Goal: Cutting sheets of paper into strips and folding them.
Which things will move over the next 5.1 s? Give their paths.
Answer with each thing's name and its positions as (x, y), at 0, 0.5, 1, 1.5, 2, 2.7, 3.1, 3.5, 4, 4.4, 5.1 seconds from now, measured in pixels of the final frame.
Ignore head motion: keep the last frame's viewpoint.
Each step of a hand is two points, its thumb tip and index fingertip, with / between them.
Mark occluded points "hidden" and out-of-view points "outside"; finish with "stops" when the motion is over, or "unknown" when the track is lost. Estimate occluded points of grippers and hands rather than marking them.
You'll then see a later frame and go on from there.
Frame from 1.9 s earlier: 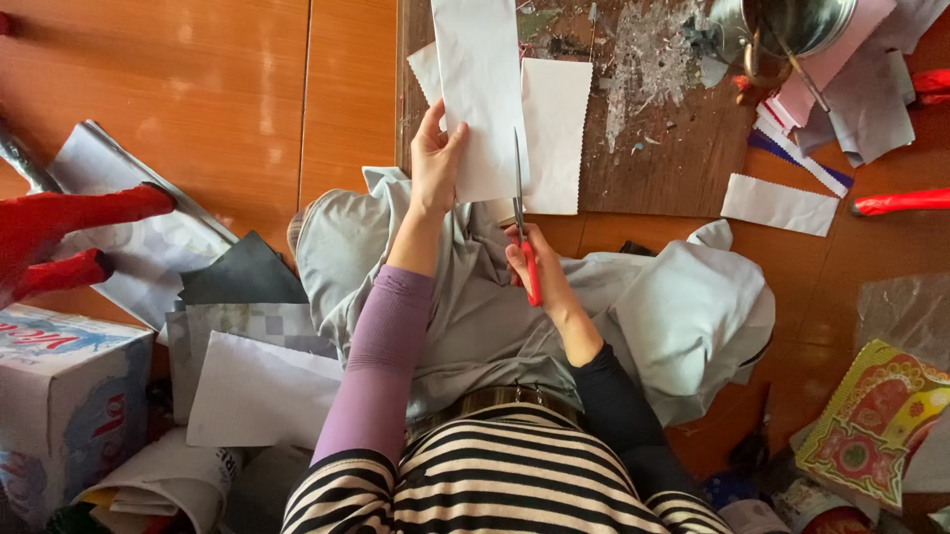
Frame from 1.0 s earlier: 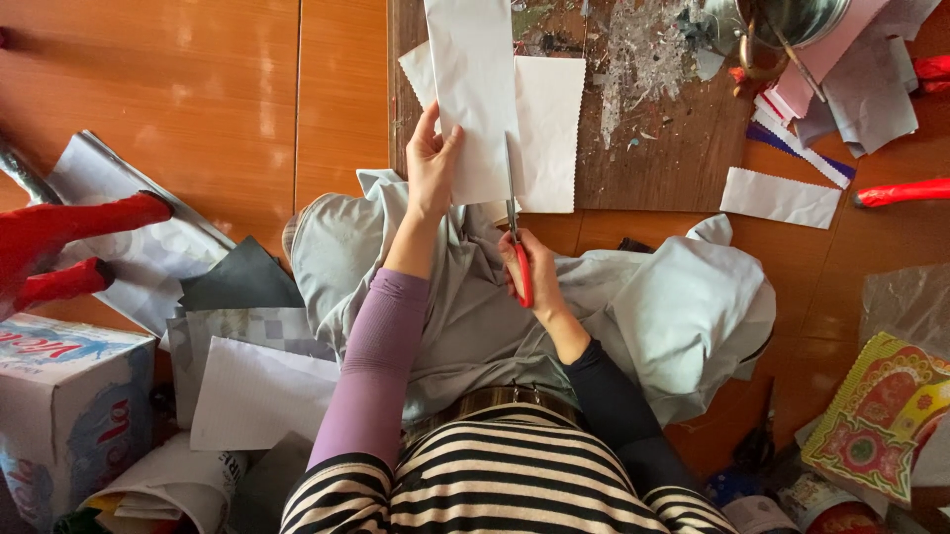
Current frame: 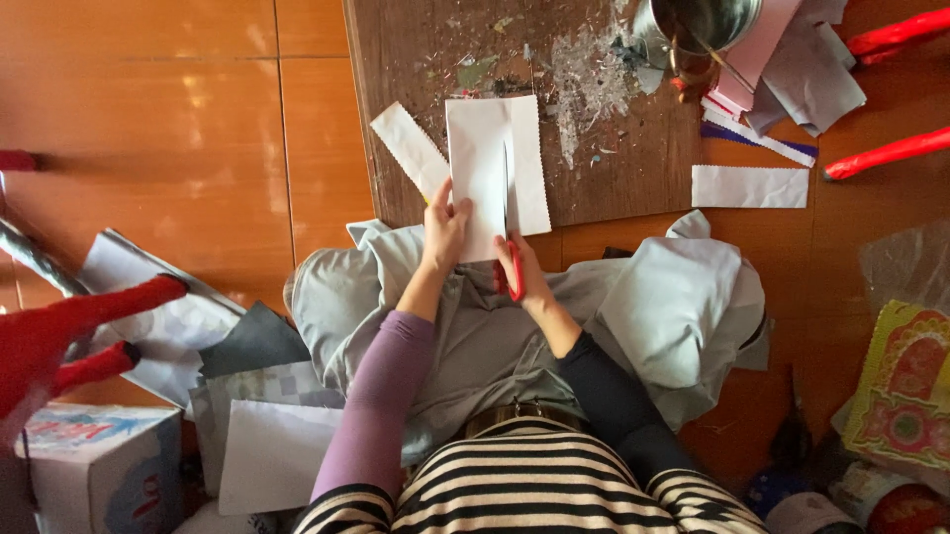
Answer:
red-handled scissors: (509, 237) (509, 235) (511, 206) (513, 192) (510, 198) (501, 269) (490, 267) (481, 257) (480, 256) (479, 260) (488, 252)
folded white paper sheet: (477, 178) (475, 181) (482, 182) (486, 185) (461, 165) (421, 132) (404, 136) (416, 137) (418, 131) (423, 132) (453, 147)
left hand: (468, 200)/(458, 172) (470, 199)/(462, 172) (471, 197)/(460, 173) (471, 206)/(459, 180) (453, 188)/(439, 169) (441, 185)/(402, 148) (430, 178)/(388, 148) (439, 184)/(397, 150) (442, 184)/(401, 149) (446, 187)/(408, 150) (453, 187)/(423, 146)
right hand: (498, 238)/(492, 235) (495, 232)/(497, 250) (498, 198)/(502, 220) (501, 183)/(491, 189) (491, 210)/(497, 209) (484, 280)/(488, 266) (474, 279)/(481, 264) (461, 269)/(473, 254) (462, 267)/(470, 260) (465, 264)/(469, 267) (474, 256)/(475, 260)

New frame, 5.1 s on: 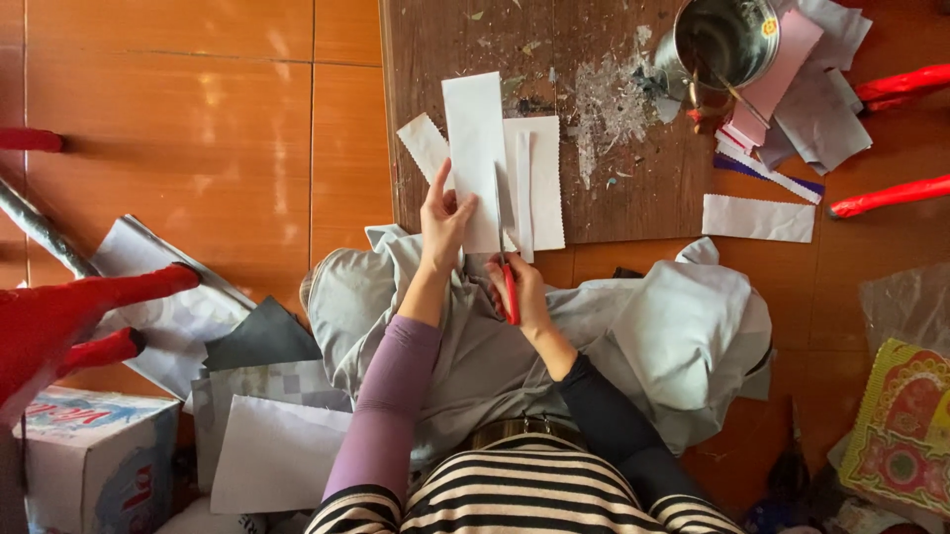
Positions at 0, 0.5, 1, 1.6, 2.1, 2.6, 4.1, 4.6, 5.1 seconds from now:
red-handled scissors: (503, 261) (517, 239) (522, 227) (518, 222) (506, 222) (520, 244) (491, 270) stops
folded white paper sheet: (477, 160) (494, 186) (498, 199) (493, 204) (473, 189) (453, 163) (451, 160) (458, 171) (457, 177)
left hand: (474, 198)/(448, 158) (490, 220)/(470, 183) (494, 229)/(478, 193) (493, 232)/(478, 195) (476, 225)/(457, 194) (464, 218)/(442, 178) (459, 208)/(433, 168) (461, 206)/(437, 171) (449, 194)/(426, 160)
right hand: (490, 264)/(489, 269) (502, 239)/(503, 244) (505, 226)/(504, 234) (503, 213)/(508, 232) (490, 222)/(497, 229) (507, 252)/(505, 242) (476, 279)/(481, 281) stops

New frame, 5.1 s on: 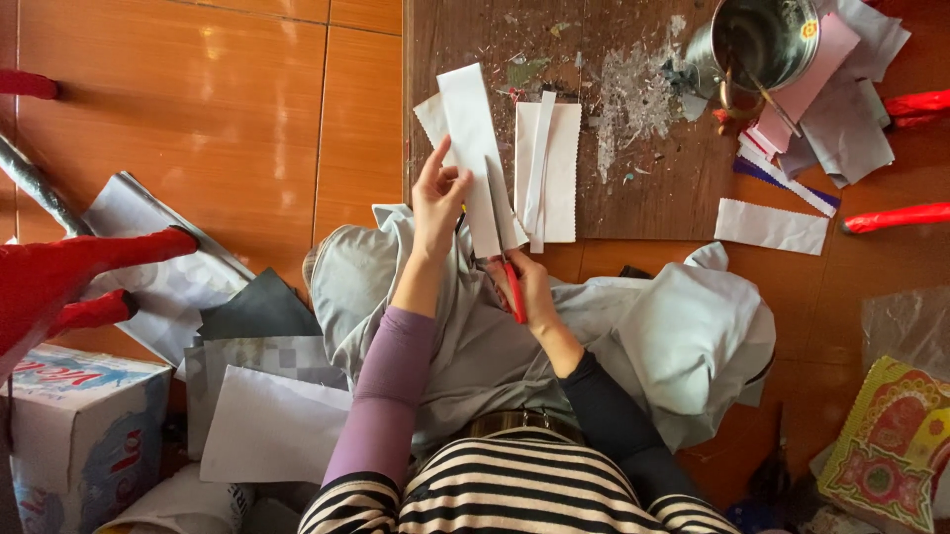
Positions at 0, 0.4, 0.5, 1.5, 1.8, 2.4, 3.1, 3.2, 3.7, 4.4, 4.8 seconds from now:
red-handled scissors: (505, 260) (514, 240) (515, 239) (534, 221) (531, 214) (521, 214) (645, 213) (641, 210) (637, 208) (577, 306) (558, 313)
folded white paper sheet: (475, 156) (492, 193) (494, 192) (514, 206) (511, 200) (489, 171) (741, 191) stops
narrow white paper strip: hidden hidden hidden hidden hidden hidden (534, 167) (534, 167) (539, 150) (484, 258) (484, 265)
left hand: (470, 174)/(447, 136) (490, 201)/(476, 163) (493, 203)/(478, 165) (513, 215)/(504, 176) (510, 208)/(500, 170) (488, 186)/(479, 165) (519, 168)/(518, 149) (536, 159)/(534, 138) (558, 131)/(546, 109) (508, 197)/(503, 186) (509, 203)/(503, 192)
right hand: (490, 263)/(490, 264) (499, 246)/(497, 250) (502, 243)/(500, 246) (519, 215)/(520, 222) (515, 207)/(520, 223) (512, 221)/(519, 205) (650, 225)/(653, 215) (641, 224)/(650, 207) (634, 225)/(641, 212) (597, 356)/(559, 315) (580, 360)/(545, 318)

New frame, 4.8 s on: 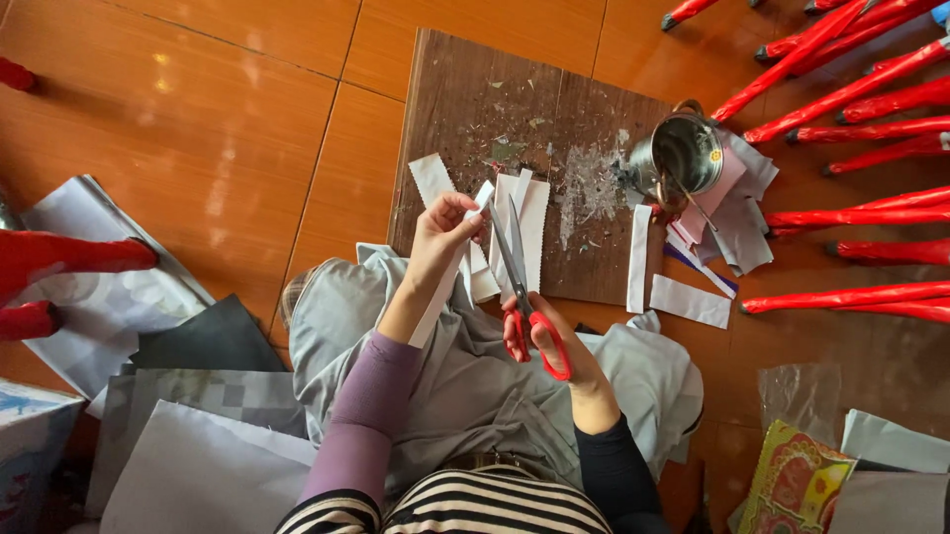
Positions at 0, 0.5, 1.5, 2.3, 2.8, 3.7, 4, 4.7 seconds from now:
red-handled scissors: (522, 300) (527, 300) (535, 296) (633, 223) (482, 315) (468, 300) (469, 320) (469, 306)
narrow white paper strip: (451, 267) (453, 268) (493, 265) (526, 236) (424, 206) (425, 202) (421, 232) (444, 252)
left hand: (478, 216)/(473, 208) (479, 218)/(476, 210) (512, 254)/(507, 276) (495, 258)/(498, 275) (417, 192)/(430, 195) (416, 200)/(440, 212) (403, 193)/(421, 202) (422, 201)/(438, 212)
right hand: (544, 332)/(506, 311) (549, 330)/(510, 312) (575, 304)/(514, 300) (594, 240)/(620, 219) (473, 335)/(472, 313) (454, 310)/(462, 303) (454, 333)/(466, 324) (452, 316)/(465, 308)

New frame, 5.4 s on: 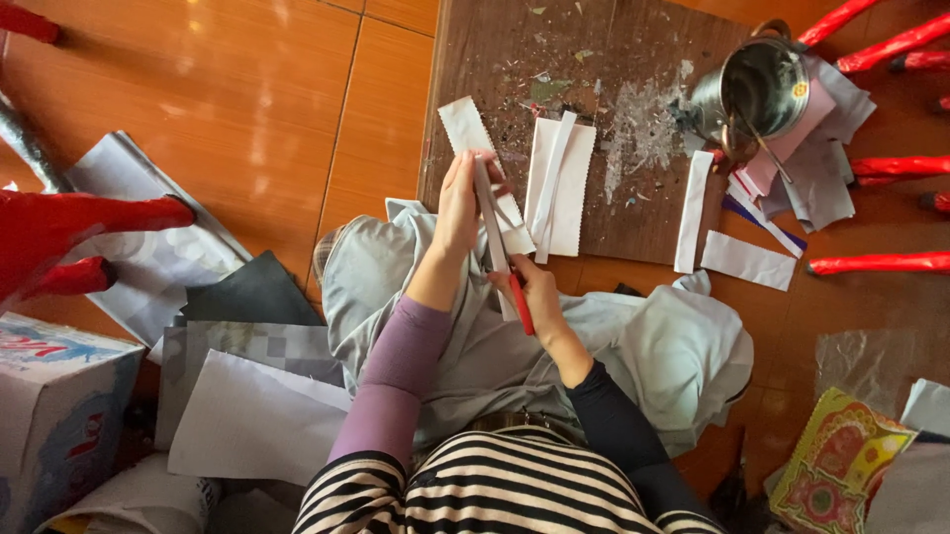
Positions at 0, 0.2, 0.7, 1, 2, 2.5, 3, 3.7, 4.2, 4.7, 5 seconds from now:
red-handled scissors: (509, 270) (519, 261) (528, 240) (525, 241) (529, 239) (508, 276) (502, 271) (500, 281) (498, 283) (503, 283) (506, 272)
narrow white paper strip: (493, 234) (504, 224) (516, 220) (513, 225) (493, 143) (444, 154) (446, 157) (451, 165) (450, 174) (469, 209) (483, 219)
left hand: (466, 154)/(490, 157) (492, 162)/(492, 166) (516, 173)/(515, 178) (514, 174)/(512, 179) (484, 157)/(497, 176) (431, 147)/(450, 150) (442, 151)/(460, 157) (441, 144)/(459, 159) (437, 141)/(449, 155) (445, 144)/(456, 160) (451, 148)/(477, 169)
right hand: (490, 274)/(505, 269) (502, 262)/(513, 260) (511, 245)/(516, 239) (507, 246)/(516, 252) (515, 245)/(506, 232) (495, 292)/(495, 276) (486, 288)/(493, 267) (484, 291)/(499, 280) (481, 292)/(494, 281) (491, 295)/(497, 280) (493, 274)/(497, 266)

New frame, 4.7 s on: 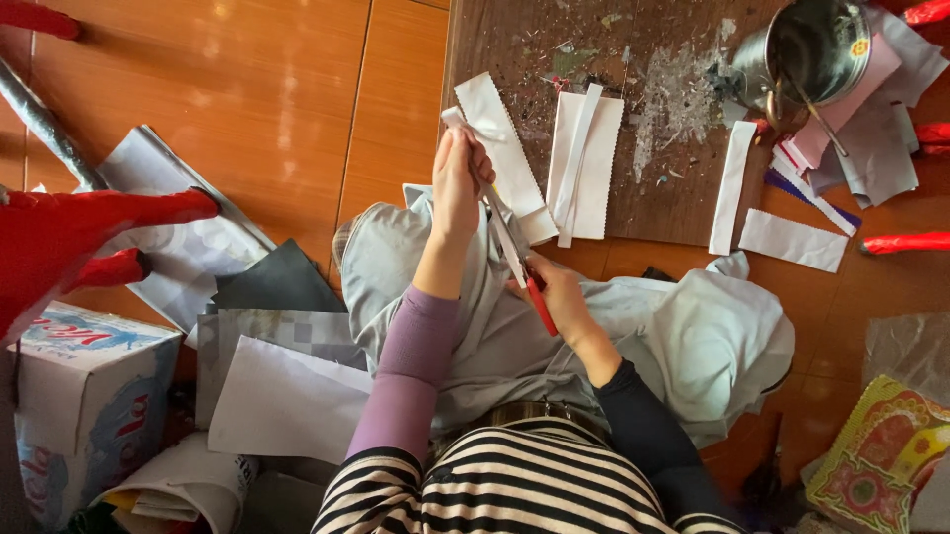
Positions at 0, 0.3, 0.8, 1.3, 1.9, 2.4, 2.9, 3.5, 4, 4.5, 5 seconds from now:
red-handled scissors: (525, 271) (528, 259) (538, 260) (541, 254) (541, 252) (542, 248) (539, 248) (593, 217) (591, 227) (579, 231) (569, 233)
narrow white paper strip: (487, 196) (502, 206) (519, 194) (530, 218) (530, 225) (531, 218) (530, 195) (563, 219) (371, 33) (320, 102) (316, 137)
left hand: (458, 130)/(471, 146) (466, 134)/(494, 154) (490, 139)/(489, 145) (512, 160)/(514, 165) (513, 157)/(514, 161) (520, 166)/(522, 170) (515, 157)/(515, 158) (559, 224)/(563, 216) (352, 61)/(356, 59) (391, 108)/(386, 78) (571, 116)/(542, 90)
right hand: (513, 284)/(519, 268) (515, 262)/(519, 253) (526, 266)/(530, 250) (522, 257)/(529, 243) (526, 256)/(531, 245) (547, 240)/(531, 243) (546, 245)/(532, 234) (572, 228)/(580, 210) (573, 226)/(576, 220) (563, 229)/(567, 227) (553, 234)/(565, 230)

